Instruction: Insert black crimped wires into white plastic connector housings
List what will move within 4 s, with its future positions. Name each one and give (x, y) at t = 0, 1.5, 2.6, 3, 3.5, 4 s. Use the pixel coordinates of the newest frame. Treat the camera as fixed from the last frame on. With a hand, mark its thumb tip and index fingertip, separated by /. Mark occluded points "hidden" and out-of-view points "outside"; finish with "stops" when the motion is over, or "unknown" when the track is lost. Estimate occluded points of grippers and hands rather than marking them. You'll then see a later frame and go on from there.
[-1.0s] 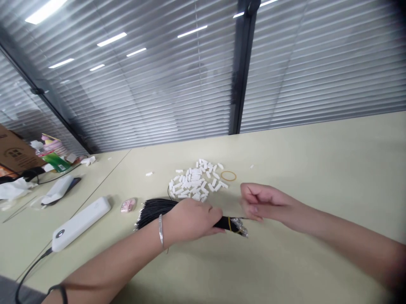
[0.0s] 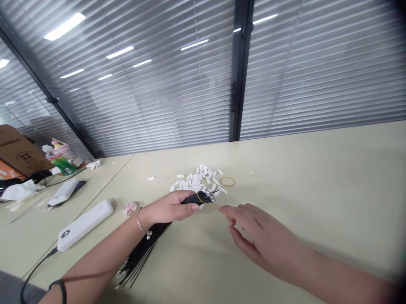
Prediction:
bundle of black crimped wires: (162, 226) (174, 243) (214, 261) (214, 261) (215, 262) (213, 257)
yellow rubber band: (203, 199) (201, 194) (227, 212) (228, 208) (230, 213) (227, 210)
left hand: (203, 206)/(194, 210) (205, 200)/(194, 213) (233, 211)/(229, 230) (239, 210)/(227, 227) (242, 217)/(228, 234) (232, 213)/(223, 232)
right hand: (238, 224)/(222, 216) (244, 238)/(225, 233) (245, 218)/(233, 219) (245, 211)/(235, 210) (258, 182)/(260, 188) (239, 207)/(236, 211)

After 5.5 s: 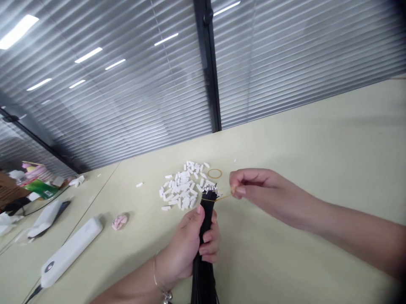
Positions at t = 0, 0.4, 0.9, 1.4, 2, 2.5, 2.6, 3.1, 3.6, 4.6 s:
bundle of black crimped wires: (204, 256) (201, 263) (204, 258) (190, 249) (191, 255) (190, 259) (186, 255) (165, 233) (200, 195) (181, 152)
yellow rubber band: (219, 198) (224, 207) (227, 223) (206, 204) (213, 209) (213, 211) (220, 192) (251, 177) (246, 175) (246, 175)
left hand: (206, 203)/(211, 220) (217, 212)/(217, 231) (231, 235)/(217, 246) (192, 200)/(199, 219) (198, 199)/(204, 221) (211, 207)/(206, 227) (207, 201)/(203, 221) (166, 170)/(160, 182) (180, 142)/(181, 168) (158, 141)/(163, 143)
right hand: (234, 189)/(237, 196) (232, 200)/(251, 205) (229, 193)/(233, 197) (221, 218)/(226, 221) (226, 236)/(217, 229) (221, 225)/(228, 232) (222, 196)/(229, 203) (240, 163)/(243, 159) (178, 205)/(183, 200) unknown

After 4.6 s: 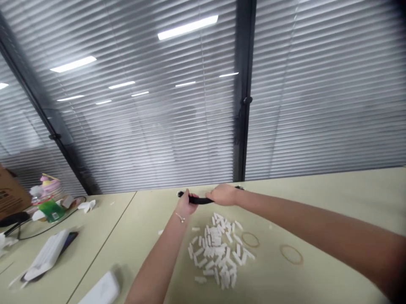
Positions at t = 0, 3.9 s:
left hand: (186, 183)/(190, 185) (43, 263)/(40, 264)

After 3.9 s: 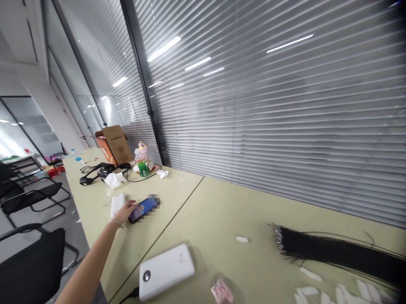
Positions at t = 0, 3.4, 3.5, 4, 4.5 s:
left hand: (139, 204)/(137, 203) outside outside outside outside

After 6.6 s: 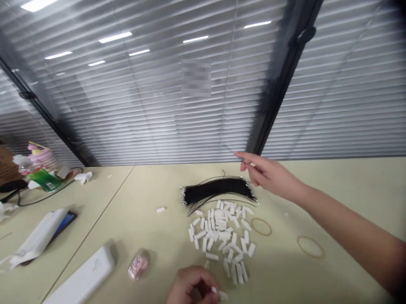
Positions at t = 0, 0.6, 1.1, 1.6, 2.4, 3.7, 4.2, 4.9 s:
white plastic connector housing: (220, 294) outside (258, 277) outside outside outside outside outside
single black crimped wire: (249, 164) outside outside outside outside outside outside outside
left hand: (217, 295)/(214, 294) outside (260, 258)/(260, 264) outside/(266, 297) outside outside outside outside
right hand: (239, 168)/(234, 161) (329, 261)/(309, 260) (303, 250)/(283, 249) (312, 288)/(294, 267) outside outside outside outside

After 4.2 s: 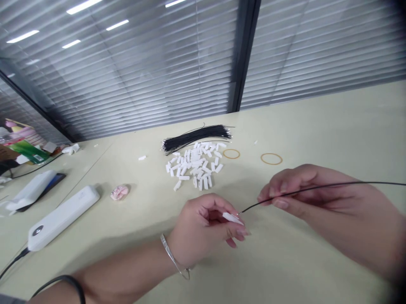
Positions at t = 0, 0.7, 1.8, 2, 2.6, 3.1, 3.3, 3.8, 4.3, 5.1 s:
white plastic connector housing: (232, 219) (229, 215) (241, 232) (242, 228) (240, 223) (244, 226) (242, 226) (243, 226) (245, 227) (247, 228)
single black crimped wire: (327, 186) (318, 207) (320, 211) (321, 212) (326, 222) (329, 230) (328, 224) stops
left hand: (261, 229)/(233, 219) (250, 220)/(235, 220) (283, 266)/(244, 232) (280, 264)/(251, 233) (275, 247)/(253, 239) (275, 243)/(261, 242) (274, 242)/(265, 237) (279, 244)/(263, 240) (281, 245)/(260, 244) (277, 250)/(266, 246)
right hand: (266, 199)/(283, 201) (259, 206)/(271, 206) unknown

